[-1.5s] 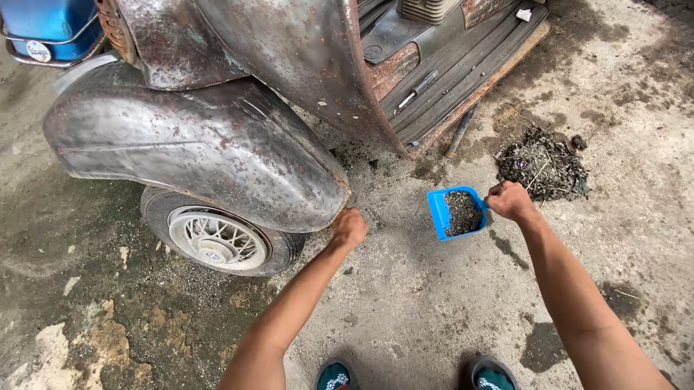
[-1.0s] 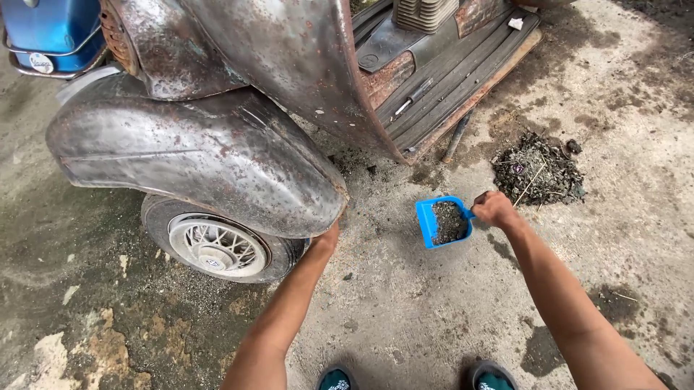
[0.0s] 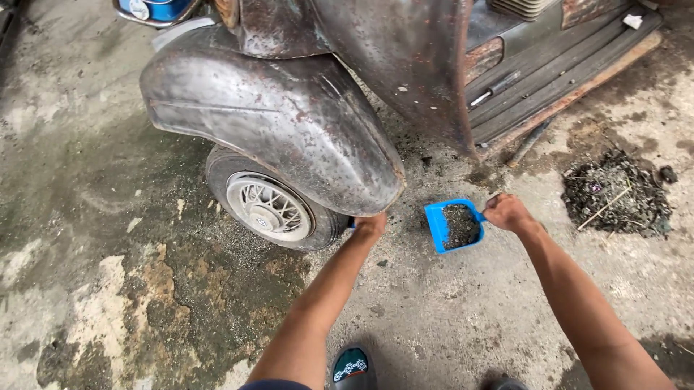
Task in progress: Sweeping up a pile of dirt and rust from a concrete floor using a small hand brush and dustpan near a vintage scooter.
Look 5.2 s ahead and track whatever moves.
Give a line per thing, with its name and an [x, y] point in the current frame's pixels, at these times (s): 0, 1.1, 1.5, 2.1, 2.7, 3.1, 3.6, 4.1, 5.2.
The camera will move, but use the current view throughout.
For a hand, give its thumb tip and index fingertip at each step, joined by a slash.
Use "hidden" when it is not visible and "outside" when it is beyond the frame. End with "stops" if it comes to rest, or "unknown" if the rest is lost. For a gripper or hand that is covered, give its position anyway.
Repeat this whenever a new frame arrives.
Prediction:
blue plastic dustpan: [454, 225] [489, 226] [493, 223] [494, 220] [518, 230] [527, 231] [534, 228] [536, 229] [530, 221]
small blue hand brush: [354, 225] [410, 191] hidden hidden [449, 196] [446, 168] [465, 187] [441, 208] [454, 307]
left hand: [395, 221]/[391, 219] [436, 217]/[426, 204] [431, 216]/[423, 206] [429, 202]/[427, 201] [439, 213]/[440, 211] [433, 187]/[435, 186] [458, 186]/[464, 193] [431, 205]/[429, 207] [450, 291]/[442, 295]
right hand: [498, 203]/[507, 213] [519, 226]/[526, 233] [531, 221]/[524, 226] [541, 224]/[532, 228] [561, 232]/[561, 235] [566, 238]/[565, 238] [574, 233]/[570, 237] [577, 232]/[575, 239] [573, 227]/[569, 231]

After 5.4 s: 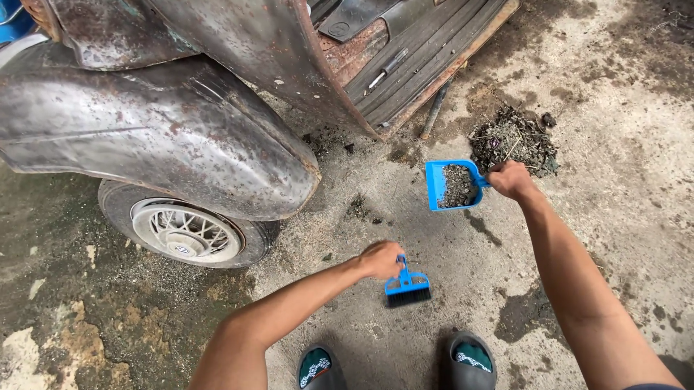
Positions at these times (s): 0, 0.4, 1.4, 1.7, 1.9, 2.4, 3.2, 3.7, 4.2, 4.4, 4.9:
blue plastic dustpan: [454, 184] [457, 186] [454, 188] [456, 188] [456, 189] [462, 185] [462, 182] [454, 194] [419, 215] [410, 213] [401, 216]
small blue hand brush: [407, 286] [384, 231] [390, 223] [402, 238] [383, 215] [461, 272] [440, 234] [393, 222] [335, 199] [341, 201] [373, 197]
left hand: [398, 268]/[394, 275] [377, 218]/[373, 220] [379, 211]/[378, 215] [387, 220]/[388, 226] [374, 204]/[371, 204] [440, 252]/[442, 256] [415, 219]/[417, 222] [375, 217]/[380, 224] [338, 209]/[334, 213] [353, 216]/[350, 219] [374, 201]/[373, 207]
right hand: [489, 179]/[485, 183] [495, 179]/[491, 183] [486, 183]/[486, 187] [494, 185]/[490, 189] [489, 181]/[485, 187] [497, 183]/[494, 187] [496, 182]/[493, 186] [486, 188]/[481, 192] [437, 208]/[451, 203] [434, 211]/[439, 211] [425, 215]/[434, 211]

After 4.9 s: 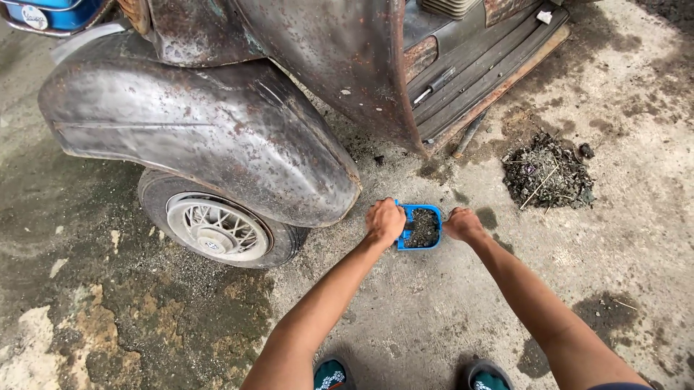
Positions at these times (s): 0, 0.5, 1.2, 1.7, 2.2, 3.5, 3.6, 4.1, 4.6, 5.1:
small blue hand brush: [397, 206] [365, 200] [360, 192] [416, 215] [390, 211] [331, 243] [334, 244] hidden hidden hidden
left hand: [398, 209]/[395, 216] [376, 211]/[377, 216] [358, 205]/[362, 208] [410, 232]/[410, 238] [384, 226]/[387, 232] [359, 234]/[360, 237] [368, 240]/[361, 240] [379, 218]/[373, 219] [386, 231]/[378, 234] [368, 230]/[365, 235]
right hand: [444, 229]/[452, 226] [446, 229]/[450, 228] [446, 230]/[449, 229] [445, 229]/[446, 230] [444, 232]/[445, 232] [439, 229]/[440, 227] [439, 230]/[438, 227] [440, 232]/[438, 230] [438, 234]/[436, 230] [453, 227]/[448, 227]

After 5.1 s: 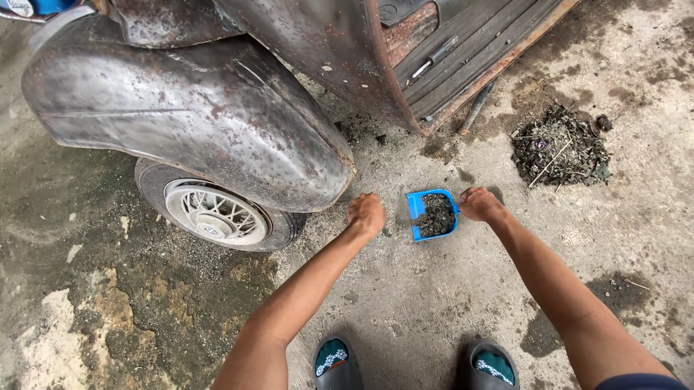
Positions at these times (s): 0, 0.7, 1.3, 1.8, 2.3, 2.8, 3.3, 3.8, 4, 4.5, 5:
blue plastic dustpan: [433, 214] [445, 202] [459, 199] [459, 191] [462, 189] [461, 187] [456, 188] [457, 196] [450, 199] [458, 186] [452, 175]
small blue hand brush: hidden [395, 187] [401, 207] [398, 165] [398, 198] [400, 205] [406, 202] [402, 214] [406, 200] [409, 196] [396, 205]
left hand: [376, 213]/[373, 219] [399, 199]/[392, 202] [390, 195]/[386, 203] [390, 187]/[386, 190] [384, 209]/[382, 207] [386, 215]/[385, 214] [385, 219]/[386, 220] [385, 222]/[383, 222] [393, 216]/[389, 216] [395, 210]/[393, 212] [380, 219]/[380, 219]
right hand: [464, 208]/[459, 208] [493, 194]/[489, 194] [499, 200]/[498, 199] [497, 190]/[499, 191] [502, 189]/[503, 190] [499, 188]/[500, 190] [498, 190]/[499, 193] [498, 193]/[500, 198] [488, 195]/[489, 194] [494, 182]/[494, 187] [493, 163]/[486, 167]

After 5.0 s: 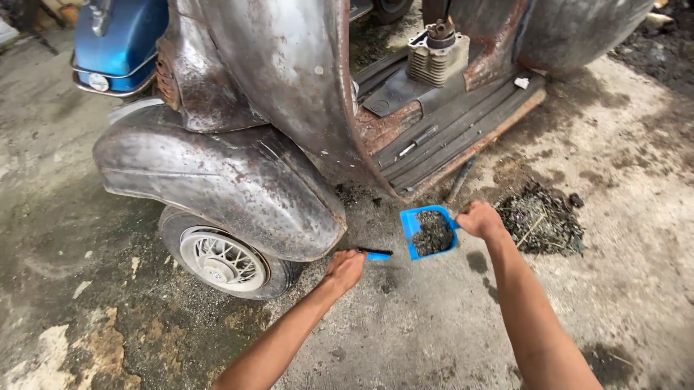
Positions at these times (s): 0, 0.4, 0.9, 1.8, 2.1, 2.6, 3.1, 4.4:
blue plastic dustpan: [429, 232] [419, 245] [430, 237] [436, 242] [437, 240] [437, 238] [436, 238] [428, 242]
small blue hand brush: [375, 255] [364, 268] [383, 266] [385, 270] [386, 269] [379, 281] [386, 286] [383, 294]
left hand: [359, 267]/[360, 267] [355, 277]/[358, 281] [368, 279]/[376, 277] [368, 278]/[370, 284] [371, 278]/[376, 279] [366, 287]/[368, 287] [373, 290]/[376, 293] [373, 277]/[378, 274]
right hand: [464, 223]/[459, 227] [450, 236]/[446, 238] [463, 231]/[458, 231] [466, 237]/[462, 239] [470, 235]/[465, 236] [468, 232]/[463, 235] [468, 233]/[463, 234] [456, 226]/[452, 227]

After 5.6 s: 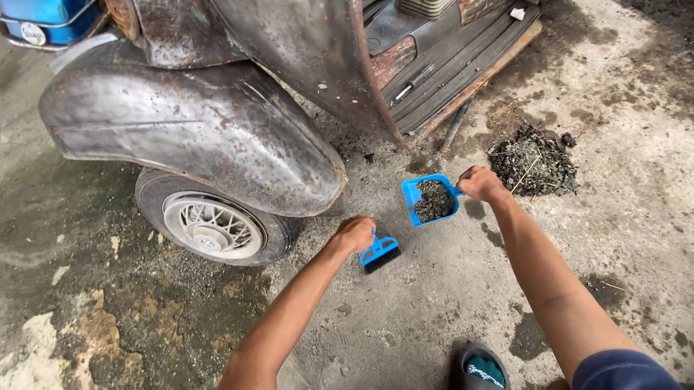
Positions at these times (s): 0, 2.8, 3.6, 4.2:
blue plastic dustpan: [430, 200] [414, 206] [419, 215] [409, 230]
small blue hand brush: [380, 252] [293, 247] [332, 227] [358, 214]
left hand: [370, 236]/[371, 233] [336, 249]/[339, 235] [338, 235]/[326, 227] [365, 224]/[362, 224]
right hand: [462, 186]/[461, 188] [439, 191]/[436, 193] [461, 197]/[457, 197] [435, 222]/[436, 221]

